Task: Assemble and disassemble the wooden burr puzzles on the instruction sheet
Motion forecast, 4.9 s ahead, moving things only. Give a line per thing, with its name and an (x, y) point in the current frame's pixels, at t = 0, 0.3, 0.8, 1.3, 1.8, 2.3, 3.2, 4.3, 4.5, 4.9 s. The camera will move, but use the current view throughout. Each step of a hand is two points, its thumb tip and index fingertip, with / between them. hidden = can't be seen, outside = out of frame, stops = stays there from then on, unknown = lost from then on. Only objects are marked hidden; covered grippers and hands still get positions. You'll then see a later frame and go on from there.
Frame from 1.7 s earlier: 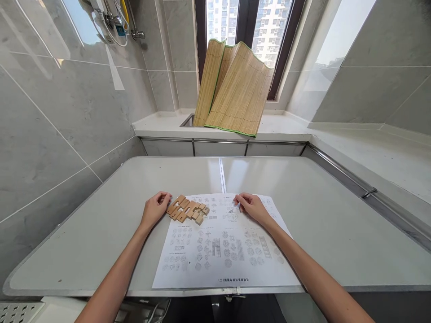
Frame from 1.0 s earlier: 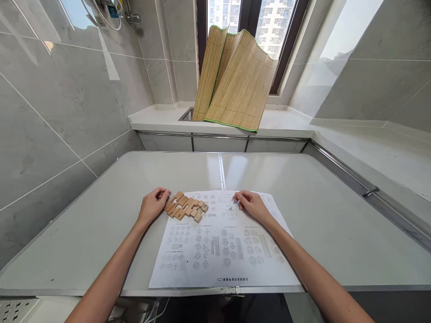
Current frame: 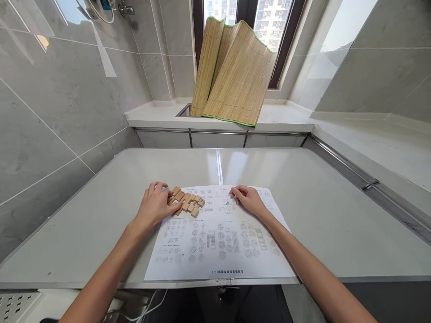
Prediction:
brown notched wooden slat: hidden hidden hidden (172, 195) (171, 192) (199, 187) (225, 198) (220, 204) (220, 200) (215, 193)
brown slotted wooden slat: (175, 193) (175, 193) (181, 190) (179, 192) (175, 194) (203, 182) (227, 192) (237, 189) (237, 185) (238, 179)
brown slotted wooden slat: (180, 199) (180, 199) (181, 197) (179, 200) (175, 200) (206, 186) (233, 202) (232, 190) (232, 188) (232, 185)
left hand: (181, 202)/(172, 202) (184, 200)/(173, 200) (183, 199)/(174, 199) (178, 198)/(171, 199) (180, 194)/(165, 200) (203, 183)/(206, 192) (233, 194)/(233, 204) (223, 189)/(228, 193) (221, 186)/(227, 188) (218, 184)/(219, 190)
right hand: (232, 188)/(231, 198) (232, 188)/(232, 197) (233, 187)/(231, 197) (233, 187)/(231, 197) (232, 187)/(231, 197) (232, 187)/(232, 197) (231, 191)/(229, 192) (241, 181)/(244, 191) (244, 179)/(246, 188) (247, 176)/(246, 183)

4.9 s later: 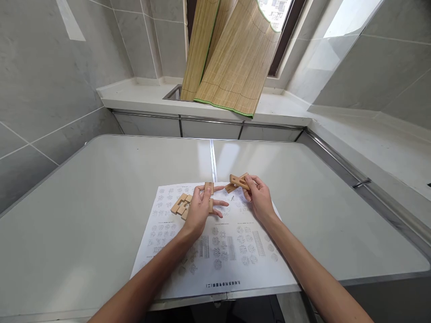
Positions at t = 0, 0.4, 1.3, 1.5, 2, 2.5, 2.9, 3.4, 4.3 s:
brown notched wooden slat: (209, 194) (211, 192) (208, 184) (217, 185) (223, 190) stops
brown slotted wooden slat: (240, 182) (231, 194) (232, 179) (230, 180) (229, 181) stops
brown slotted wooden slat: (231, 187) (227, 197) stops
left hand: (214, 185)/(214, 190) (212, 185)/(213, 194) (211, 185)/(214, 186) (218, 187)/(221, 191) (225, 193)/(227, 198) (225, 194)/(227, 198) (223, 192)/(225, 199) (225, 194)/(229, 199) (225, 194)/(223, 201)
right hand: (247, 175)/(244, 183) (236, 181)/(236, 190) (235, 182)/(233, 187) (234, 184)/(230, 185) (233, 188)/(225, 180) (237, 193)/(226, 182) (233, 194)/(225, 182) stops

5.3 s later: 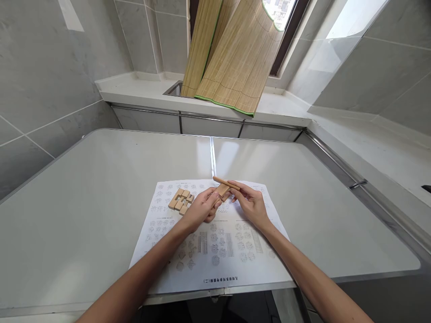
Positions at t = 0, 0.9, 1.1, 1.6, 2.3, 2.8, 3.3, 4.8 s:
brown notched wooden slat: (223, 190) (221, 184) (221, 183) (212, 182) (218, 179) (223, 182) (223, 183) (229, 182)
brown slotted wooden slat: (226, 183) (220, 187) (220, 187) (211, 179) (217, 179) (217, 184) (217, 185) (226, 185)
brown slotted wooden slat: (226, 197) hidden hidden (226, 192) (233, 182) (230, 189) stops
left hand: (223, 191)/(221, 199) (222, 189)/(222, 198) (221, 189)/(222, 198) (211, 180)/(214, 190) (217, 183)/(224, 188) (220, 188)/(222, 199) (222, 192)/(221, 204) (226, 193)/(223, 205)
right hand: (233, 189)/(227, 183) (226, 194)/(221, 186) (226, 194)/(221, 186) (221, 199)/(229, 179) (240, 182)/(230, 178) (230, 194)/(229, 178) (228, 196)/(227, 181) (231, 189)/(227, 179)

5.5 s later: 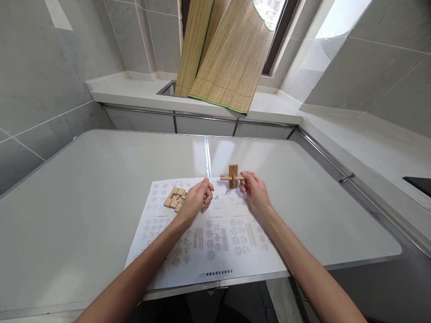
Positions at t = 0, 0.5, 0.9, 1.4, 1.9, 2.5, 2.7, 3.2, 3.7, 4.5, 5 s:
brown notched wooden slat: (233, 176) (252, 172) (252, 173) (259, 174) stops
brown slotted wooden slat: (231, 178) (253, 175) (254, 176) (265, 173) stops
brown slotted wooden slat: (233, 183) (249, 178) (248, 179) (253, 176) stops
pale notched wooden block: (170, 197) (170, 197) (170, 197) (170, 197) (170, 197) hidden hidden hidden hidden (192, 201) (196, 201)
pale notched wooden block: (181, 205) (181, 205) (181, 205) (181, 205) (181, 205) (181, 205) (181, 205) (181, 205) (181, 205) (181, 205) (211, 202)
left hand: (210, 179)/(213, 193) (214, 185)/(213, 197) (215, 188)/(212, 201) (217, 190)/(214, 202) (220, 197)/(217, 207) (190, 214)/(187, 190) (190, 210)/(192, 194) (189, 202)/(191, 195) (216, 208)/(215, 200) (200, 221)/(197, 196) (204, 222)/(201, 194)
right hand: (243, 174)/(243, 177) (260, 169)/(263, 173) (262, 172)/(265, 174) (236, 183)/(243, 191) (219, 197)/(226, 202) (220, 197)/(226, 202) (221, 197)/(227, 202) (221, 196)/(227, 200) (221, 195)/(227, 199) (214, 210)/(215, 195) (211, 211)/(210, 194)

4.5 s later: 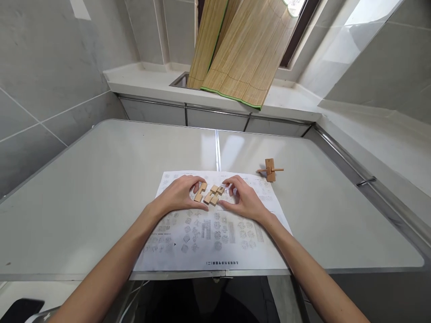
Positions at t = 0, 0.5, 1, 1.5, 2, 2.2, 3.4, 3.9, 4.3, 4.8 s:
pale notched wooden block: (200, 192) (204, 192) (207, 186) (205, 180) (205, 180) (206, 180) (207, 181) (215, 188) (218, 195) (218, 196)
pale notched wooden block: (218, 196) (218, 194) (230, 181) (239, 177) (238, 172) (237, 169) (231, 173) (217, 190) stops
left hand: (208, 212)/(205, 187) (212, 213)/(209, 186) (216, 203)/(211, 178) (213, 194)/(208, 174) (213, 193)/(208, 173) (214, 192)/(207, 173) (215, 195)/(209, 173) (224, 204)/(218, 180) (226, 210)/(221, 186) (226, 210)/(220, 186)
right hand: (221, 201)/(223, 188) (218, 203)/(218, 186) (231, 184)/(230, 174) (240, 172)/(243, 185) (244, 169)/(243, 178) (242, 170)/(238, 173) (238, 173)/(231, 175) (224, 190)/(223, 190) (223, 188)/(227, 194) (224, 187)/(223, 189)

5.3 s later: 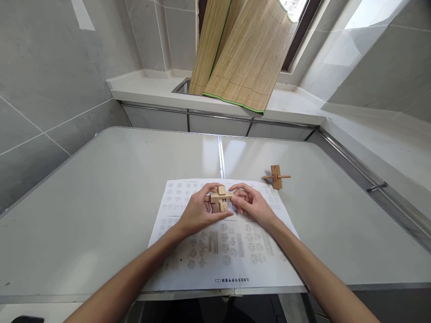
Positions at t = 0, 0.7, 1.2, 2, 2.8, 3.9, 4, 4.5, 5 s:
pale notched wooden block: (222, 199) (222, 200) (222, 200) (208, 185) (208, 184) (214, 189) (215, 189) (219, 194) (228, 205)
pale notched wooden block: (221, 196) (221, 195) (221, 195) (205, 182) (206, 183) (213, 184) (214, 184) (218, 188) (226, 199)
pale notched wooden block: (219, 206) (219, 206) (219, 206) (219, 206) (221, 204) (234, 195) (235, 195) (235, 197) (234, 204)
left hand: (234, 215)/(224, 191) (233, 215)/(222, 195) (233, 214)/(221, 195) (220, 192)/(206, 179) (219, 190)/(206, 179) (226, 200)/(214, 181) (227, 200)/(215, 181) (231, 208)/(221, 185) (235, 223)/(230, 194)
right hand: (232, 197)/(229, 194) (229, 198)/(228, 194) (229, 198)/(228, 193) (228, 200)/(227, 191) (226, 205)/(222, 201) (236, 201)/(229, 187) (237, 201)/(229, 189) (240, 192)/(226, 194) (233, 201)/(231, 198)

